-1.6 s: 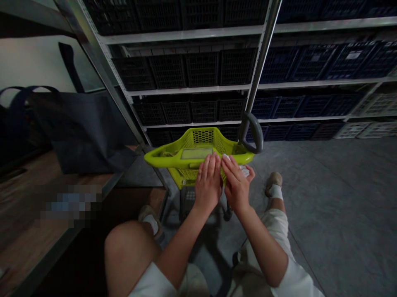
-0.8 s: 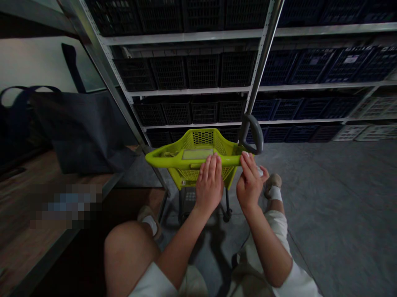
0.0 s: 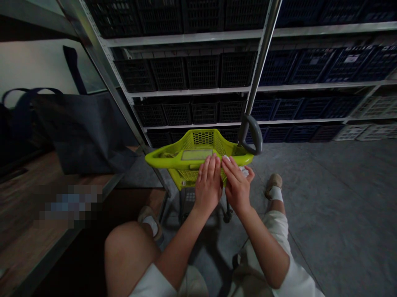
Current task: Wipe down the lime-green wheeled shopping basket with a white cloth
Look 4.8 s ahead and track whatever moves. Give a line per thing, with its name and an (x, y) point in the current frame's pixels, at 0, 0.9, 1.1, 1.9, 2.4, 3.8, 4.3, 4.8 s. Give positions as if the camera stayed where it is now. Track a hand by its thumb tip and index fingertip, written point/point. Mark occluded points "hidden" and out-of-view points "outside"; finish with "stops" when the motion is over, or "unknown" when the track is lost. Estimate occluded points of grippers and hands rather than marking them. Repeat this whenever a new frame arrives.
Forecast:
small white cloth: (243, 171) (255, 171) (242, 171) (260, 171) (255, 170) (248, 170) (249, 170) (243, 170)
right hand: (230, 177)/(221, 161) (240, 173)/(233, 156) (229, 177)/(220, 161) (244, 172)/(236, 157) (240, 173)/(232, 158) (235, 174)/(226, 159) stops

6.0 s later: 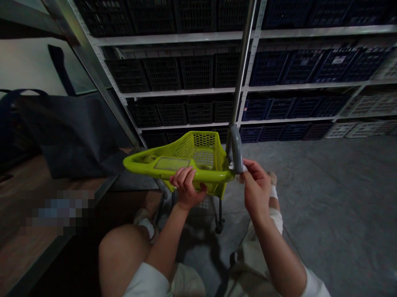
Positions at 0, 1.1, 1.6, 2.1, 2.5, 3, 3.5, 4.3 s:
lime-green wheeled shopping basket: (197, 162) (224, 181) (229, 184) (226, 178) (216, 177) (215, 174) (213, 179) (214, 176)
small white cloth: (241, 169) (225, 165) (227, 164) (226, 142) (165, 131) (169, 150) (183, 159) (160, 130)
left hand: (202, 181)/(195, 169) (167, 166)/(166, 151) (184, 190)/(180, 170) (168, 170)/(172, 156) (166, 167)/(167, 153) stops
right hand: (241, 169)/(237, 161) (228, 165)/(228, 157) (233, 163)/(237, 161) (227, 141)/(226, 133) (185, 153)/(167, 151) (190, 160)/(171, 160) (191, 169)/(174, 169) (183, 143)/(158, 141)

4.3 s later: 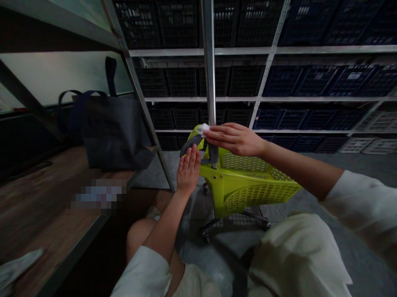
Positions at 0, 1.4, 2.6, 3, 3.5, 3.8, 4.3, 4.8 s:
small white cloth: (204, 130) (207, 135) (206, 155) (208, 160) (208, 156) (209, 144) (207, 154) (208, 160)
right hand: (220, 142)/(203, 138) (222, 154)/(209, 148) (222, 164)/(208, 159) (221, 169)/(207, 164) (223, 165)/(211, 161) (223, 158)/(211, 154) (222, 165)/(209, 160) (221, 166)/(207, 163)

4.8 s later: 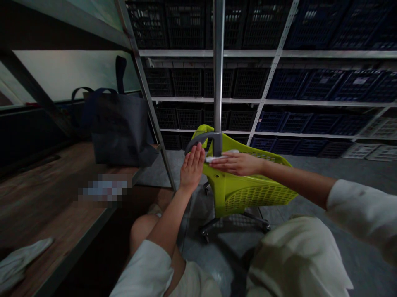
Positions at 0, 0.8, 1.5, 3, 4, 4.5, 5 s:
small white cloth: (213, 158) (212, 129) (214, 154) (211, 139) (215, 131) stops
right hand: (226, 166)/(213, 162) (227, 148)/(212, 144) (226, 165)/(214, 160) (227, 152)/(214, 148) (229, 150)/(218, 145) (230, 151)/(220, 145) (227, 151)/(212, 146)

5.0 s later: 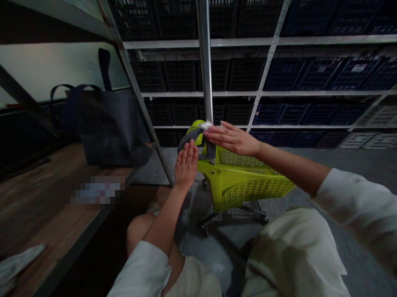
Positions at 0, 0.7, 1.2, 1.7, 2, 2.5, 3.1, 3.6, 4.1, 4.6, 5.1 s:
lime-green wheeled shopping basket: (240, 172) (240, 172) (240, 171) (243, 172) (250, 167) (251, 163) (245, 164) (250, 166) (248, 165) stops
small white cloth: (206, 127) (209, 153) (207, 141) (226, 159) (231, 176) (252, 169) (249, 170) (237, 169) (245, 173) (221, 167) (228, 169)
left hand: (192, 161)/(196, 145) (192, 160)/(197, 145) (192, 161)/(196, 145) (192, 162)/(197, 146) (219, 182)/(230, 164) (224, 175)/(225, 159) (214, 169)/(217, 156) (218, 174)/(220, 161) stops
right hand: (221, 147)/(204, 143) (224, 161)/(210, 158) (222, 153)/(210, 147) (235, 175)/(225, 166) (230, 179)/(224, 162) (259, 187)/(251, 170) (257, 182)/(248, 169) (245, 182)/(237, 169) (249, 183)/(242, 170) (229, 178)/(220, 163) (236, 179)/(228, 166)

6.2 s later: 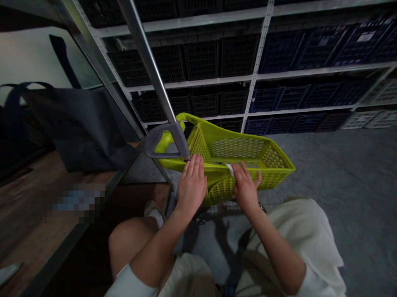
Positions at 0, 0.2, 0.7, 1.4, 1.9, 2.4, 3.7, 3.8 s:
small white cloth: (230, 168) (241, 168) (216, 166) (210, 166) (210, 164) (244, 168) (214, 165) (224, 166)
right hand: (239, 183)/(231, 165) (246, 181)/(241, 165) (229, 181)/(219, 165) (218, 174)/(209, 163) (217, 175)/(209, 163) (250, 182)/(242, 165) (221, 182)/(211, 164) (232, 183)/(223, 165)

